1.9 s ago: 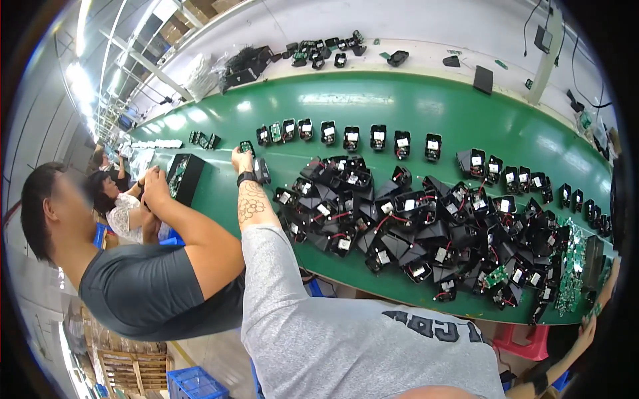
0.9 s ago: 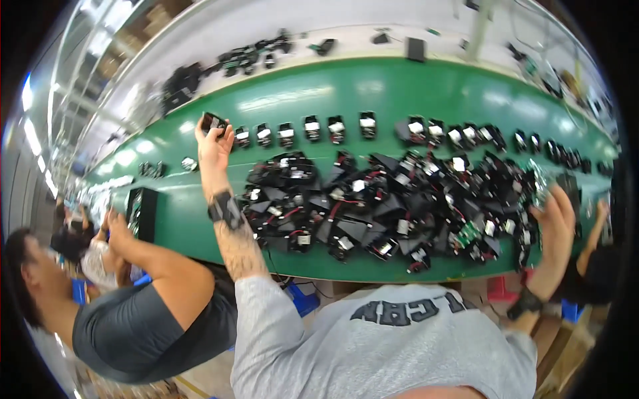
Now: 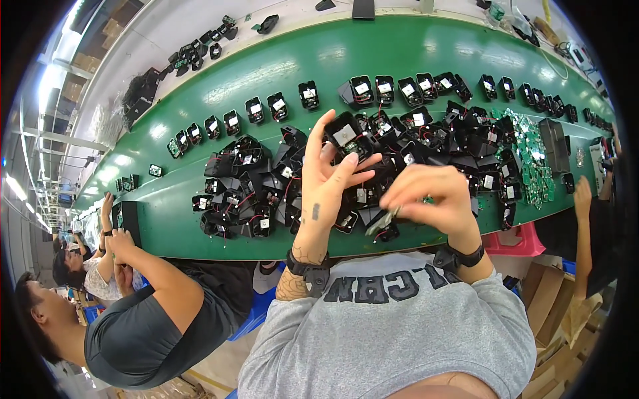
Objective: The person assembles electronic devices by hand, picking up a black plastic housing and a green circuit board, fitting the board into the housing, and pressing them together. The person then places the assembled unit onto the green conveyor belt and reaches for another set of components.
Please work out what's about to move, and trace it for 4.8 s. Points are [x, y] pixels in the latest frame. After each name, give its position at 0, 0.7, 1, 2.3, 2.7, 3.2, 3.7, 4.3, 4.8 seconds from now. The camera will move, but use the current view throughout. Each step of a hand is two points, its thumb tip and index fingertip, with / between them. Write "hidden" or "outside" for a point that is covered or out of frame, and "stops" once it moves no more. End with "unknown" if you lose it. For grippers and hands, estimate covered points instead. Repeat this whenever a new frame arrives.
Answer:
black plastic housing: [344, 133] [365, 147] [372, 148] [369, 144] [376, 147] [385, 152] [384, 159] [402, 158] [406, 163]
green circuit board: [382, 220] [388, 147] [380, 150] [389, 153] [394, 163] [398, 172] [398, 160] [410, 163] [412, 163]
left hand: [360, 160]/[334, 115] [373, 170]/[349, 121] [383, 172]/[362, 127] [382, 168]/[380, 143] [385, 174]/[392, 148] [389, 180]/[401, 154] [394, 175]/[384, 137] [402, 175]/[400, 135] [411, 181]/[401, 141]
right hand: [404, 198]/[403, 190] [403, 158]/[397, 148] [398, 162]/[395, 143] [394, 166]/[393, 162] [398, 171]/[399, 170] [401, 176]/[402, 169] [411, 164]/[412, 153] [416, 161]/[424, 154] [411, 169]/[405, 137]

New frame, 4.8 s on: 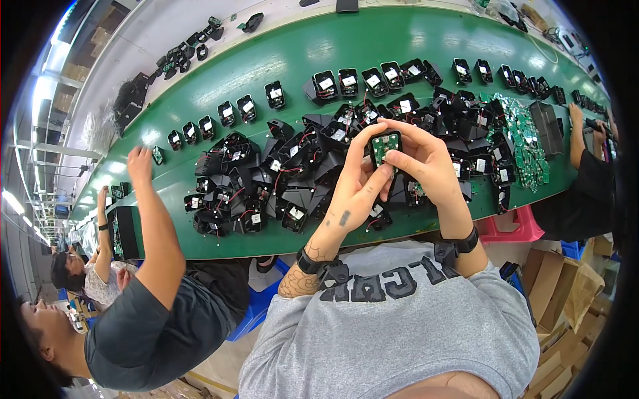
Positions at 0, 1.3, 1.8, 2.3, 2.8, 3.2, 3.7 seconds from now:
black plastic housing: [385, 151] [157, 152] [158, 156] stops
green circuit board: [385, 150] hidden [156, 155] [156, 157] [158, 159] stops
black plastic housing: [175, 140] [175, 140] [175, 140] [169, 141] [153, 135] [335, 155] [361, 145]
green circuit board: hidden hidden hidden [566, 191] [548, 151] [376, 164] [374, 166]
left hand: [391, 168]/[379, 129] [158, 152]/[151, 150] [167, 155]/[158, 155] [173, 141]/[165, 144] [157, 137]/[155, 135] [329, 158]/[323, 121] [354, 155]/[350, 120]
right hand: [390, 157]/[384, 125] [529, 136]/[532, 129] [560, 142]/[560, 137] [573, 200]/[574, 195] [557, 156]/[558, 146] [388, 141]/[381, 128] [387, 147]/[384, 137]

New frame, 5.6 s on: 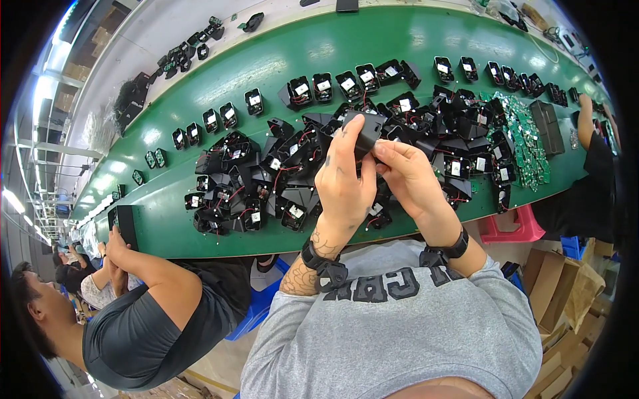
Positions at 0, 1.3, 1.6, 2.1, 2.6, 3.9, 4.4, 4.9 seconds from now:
black plastic housing: [365, 131] [377, 147] [371, 145] [385, 145] [387, 151] [352, 139] [258, 111] [171, 157]
green circuit board: hidden [396, 146] [391, 153] [387, 146] [387, 149] [350, 137] [259, 110] [171, 156]
left hand: [365, 151]/[351, 118] [386, 171]/[370, 125] [378, 160]/[370, 125] [391, 169]/[372, 121] [386, 165]/[376, 129] [362, 155]/[349, 114] [247, 114]/[245, 88] [162, 157]/[160, 164]
right hand: [383, 147]/[371, 145] [403, 150]/[403, 142] [403, 151]/[398, 144] [398, 150]/[402, 139] [386, 155]/[379, 121] [359, 141]/[343, 111] [458, 104]/[445, 84] [530, 141]/[532, 140]

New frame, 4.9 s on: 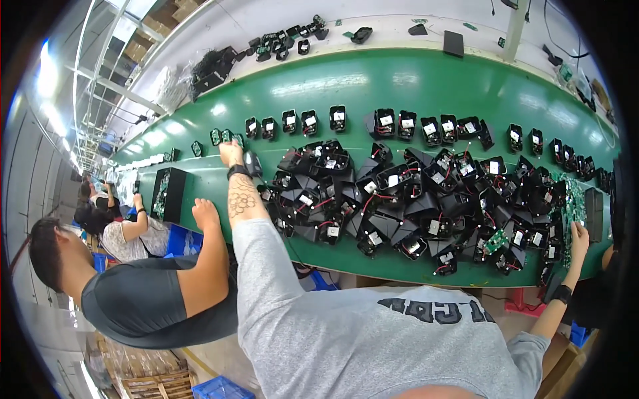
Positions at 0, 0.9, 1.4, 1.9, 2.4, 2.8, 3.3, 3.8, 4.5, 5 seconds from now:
black plastic housing: [238, 141] hidden hidden [349, 165] stops
green circuit board: [238, 140] hidden hidden [340, 163] stops
black plastic housing: [252, 128] [237, 92] [501, 181] [491, 194] [491, 191] [491, 193] [491, 196] [483, 207] [485, 220] [487, 227]
green circuit board: hidden [598, 204] [514, 196] [492, 198] [495, 199] [495, 201] [491, 204] [494, 205] stops
left hand: [230, 138]/[225, 144] [227, 99]/[228, 98] [488, 203]/[479, 153] [490, 217]/[487, 176] [496, 215]/[481, 169] [493, 216]/[480, 168] [491, 215]/[483, 167] [492, 214]/[483, 186] [484, 218]/[491, 202] [482, 226]/[496, 208]
right hand: [576, 221]/[577, 219] [590, 201]/[589, 199] [521, 217]/[520, 210] [499, 221]/[503, 219] [499, 219]/[510, 217] [494, 228]/[506, 217] [492, 231]/[500, 213] [502, 216]/[510, 213] [489, 226]/[493, 221] [488, 229]/[491, 225]

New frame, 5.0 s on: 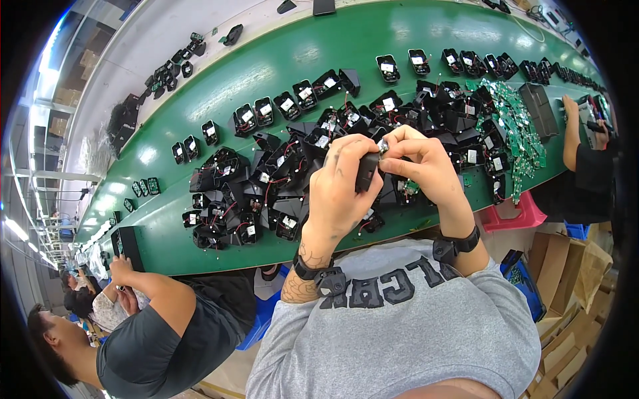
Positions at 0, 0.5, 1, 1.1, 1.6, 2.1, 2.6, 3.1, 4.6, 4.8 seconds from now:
black plastic housing: [367, 170] [370, 175] [367, 181] [373, 183] [379, 192] [362, 167] [367, 156] [371, 159] [169, 198] [145, 201]
green circuit board: [382, 148] [386, 152] [386, 159] [389, 160] [391, 162] [391, 165] [375, 162] [371, 160] [166, 198] [144, 200]
left hand: [374, 169]/[372, 146] [379, 173]/[375, 149] [381, 174]/[374, 153] [383, 176]/[377, 155] [385, 181]/[381, 162] [378, 186]/[358, 144] [365, 167]/[361, 132] [379, 177]/[366, 136] [177, 197]/[160, 184] [153, 200]/[144, 195]
right hand: [386, 169]/[389, 164] [387, 170]/[386, 162] [390, 174]/[392, 166] [390, 174]/[392, 166] [392, 178]/[394, 169] [396, 163]/[394, 160] [384, 162]/[388, 151] [385, 167]/[386, 146] [516, 193]/[524, 192] [512, 186]/[521, 183]

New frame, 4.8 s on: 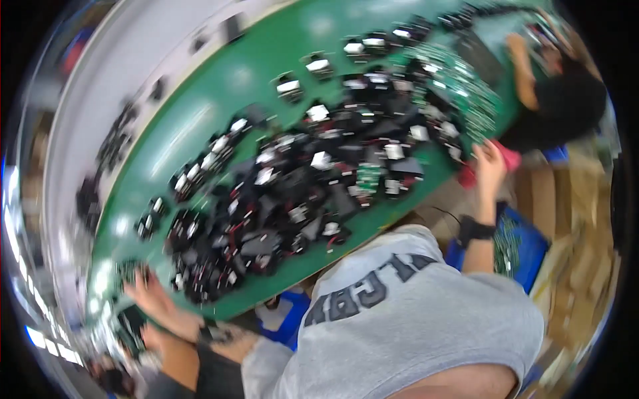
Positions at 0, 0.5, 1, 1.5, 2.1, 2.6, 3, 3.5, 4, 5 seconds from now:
black plastic housing: [133, 272] [140, 240] [138, 246] [134, 256] stops
green circuit board: [131, 271] [139, 240] [137, 245] [133, 256] stops
black plastic housing: [145, 220] [145, 220] [144, 227] [220, 194] [286, 168] [287, 164] [279, 165] [285, 160] [304, 163] [311, 164]
green circuit board: [479, 140] [508, 134] [511, 104] [313, 187] [322, 190] [317, 186] [319, 189] [321, 175] [312, 158] [329, 155]
left hand: [138, 271]/[129, 268] [141, 243]/[132, 246] [142, 222]/[137, 226] [222, 194]/[205, 167] [291, 175]/[275, 145] [293, 174]/[277, 145] [285, 171]/[270, 145] [291, 173]/[278, 142] [327, 181]/[291, 140] [333, 167]/[297, 146]
right hand: [479, 148]/[488, 142] [514, 142]/[513, 137] [516, 119]/[516, 109] [326, 176]/[321, 170] [330, 182]/[323, 176] [328, 180]/[324, 171] [332, 181]/[324, 166] [333, 170]/[326, 152] [341, 159]/[335, 145] [338, 163]/[331, 161]

